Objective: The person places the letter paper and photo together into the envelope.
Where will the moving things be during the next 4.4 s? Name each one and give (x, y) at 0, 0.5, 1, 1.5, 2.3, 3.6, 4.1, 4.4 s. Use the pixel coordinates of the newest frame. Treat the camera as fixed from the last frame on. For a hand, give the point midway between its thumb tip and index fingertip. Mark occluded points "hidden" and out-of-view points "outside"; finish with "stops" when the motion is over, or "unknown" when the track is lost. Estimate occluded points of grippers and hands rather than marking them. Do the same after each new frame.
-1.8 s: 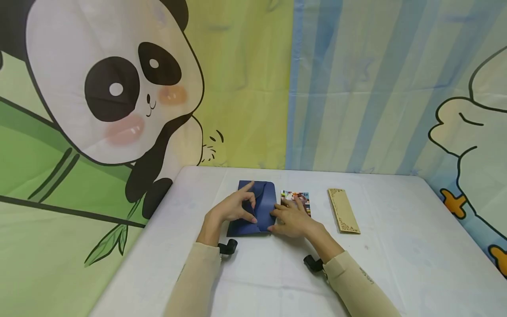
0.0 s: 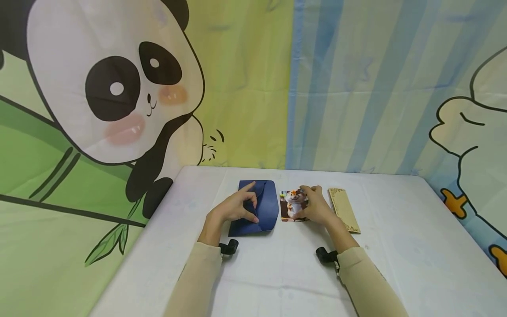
colorful photo: (294, 205) (295, 193) (285, 196) (277, 207) (268, 209) (263, 211) stops
right hand: (295, 201) (300, 187) (290, 193) (281, 202) (272, 203) (262, 207) (261, 210) (260, 211)

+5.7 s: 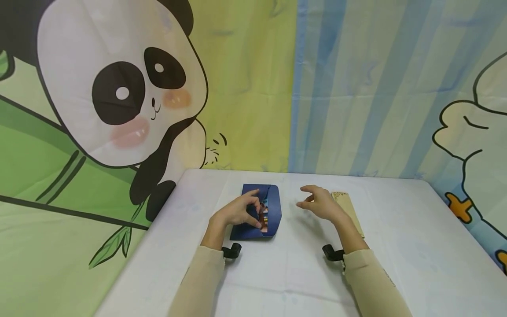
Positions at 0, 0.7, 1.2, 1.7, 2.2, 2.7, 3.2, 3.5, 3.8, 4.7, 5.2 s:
folded tan letter paper: (348, 214) (348, 214) (348, 214) (346, 215) (345, 213) (335, 205) (324, 195) (309, 196) (298, 198) (280, 205) (274, 210)
right hand: (297, 197) (320, 194) (338, 203) (339, 207) (340, 205) (337, 195) (327, 188) (312, 190) (301, 193) (282, 200) (275, 205)

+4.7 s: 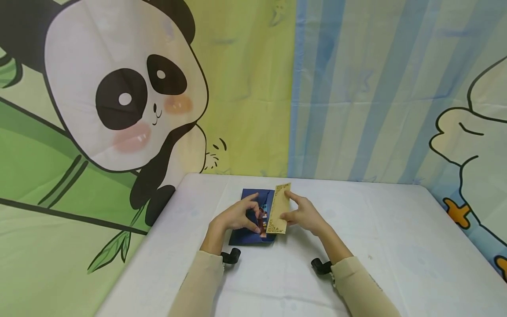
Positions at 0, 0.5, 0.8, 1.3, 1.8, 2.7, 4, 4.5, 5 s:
folded tan letter paper: (279, 209) (273, 214) (272, 214) (272, 216) (268, 218) (265, 218) stops
right hand: (281, 204) (274, 209) (273, 210) (273, 211) (269, 213) (263, 218) (261, 220) (260, 221) (262, 217)

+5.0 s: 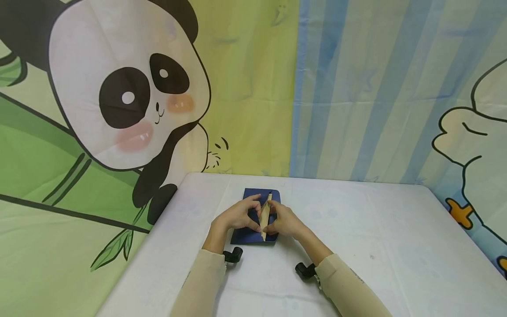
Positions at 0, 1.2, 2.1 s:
left hand: (258, 225) (257, 226) (265, 233)

